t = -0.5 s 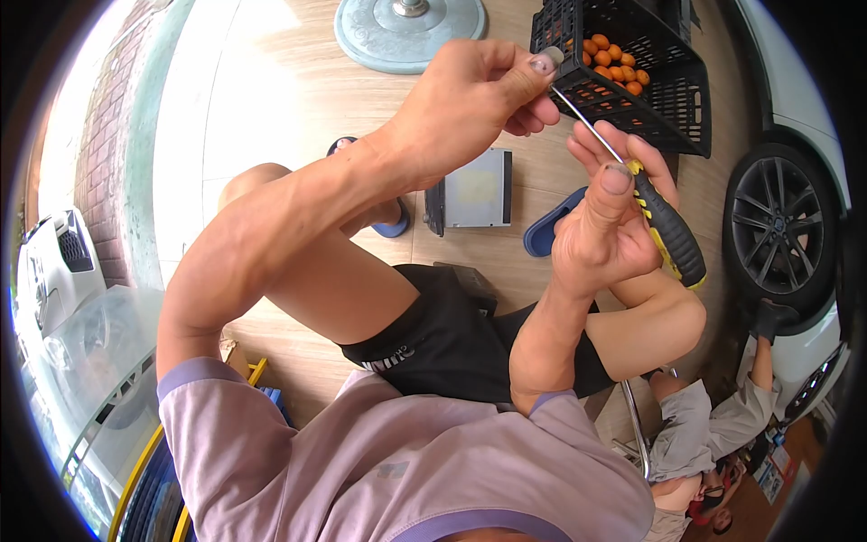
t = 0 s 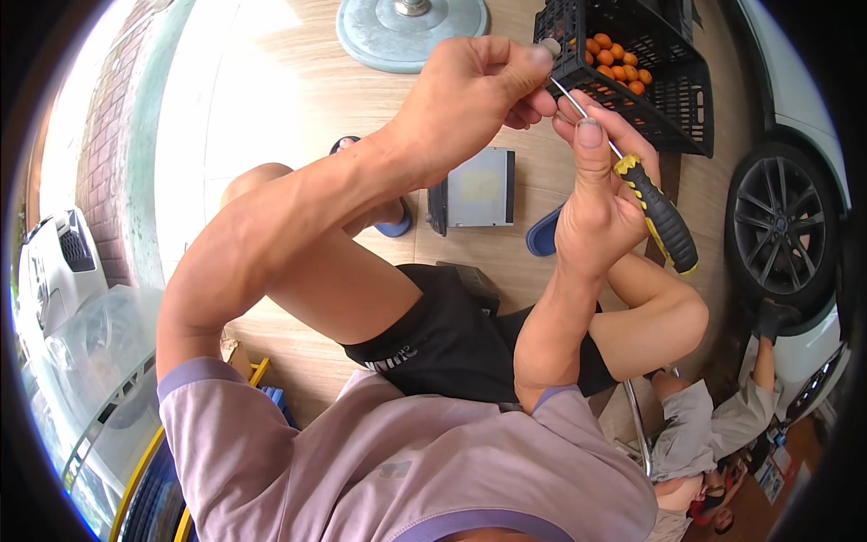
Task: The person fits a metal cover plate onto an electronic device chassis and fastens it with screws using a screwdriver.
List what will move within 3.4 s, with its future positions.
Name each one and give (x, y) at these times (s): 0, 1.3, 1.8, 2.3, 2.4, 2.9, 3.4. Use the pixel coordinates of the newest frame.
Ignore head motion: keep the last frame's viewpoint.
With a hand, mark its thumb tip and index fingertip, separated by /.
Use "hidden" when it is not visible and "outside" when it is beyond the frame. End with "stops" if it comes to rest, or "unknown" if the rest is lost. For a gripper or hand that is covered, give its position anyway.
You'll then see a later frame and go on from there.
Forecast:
yellow and black screwdriver: (634, 173) (570, 131) (520, 133) (490, 136) (489, 136) (482, 140) hidden
left hand: (554, 57)/(547, 92) (489, 36)/(460, 47) unknown
right hand: (591, 127)/(595, 110) (514, 113)/(508, 112) unknown

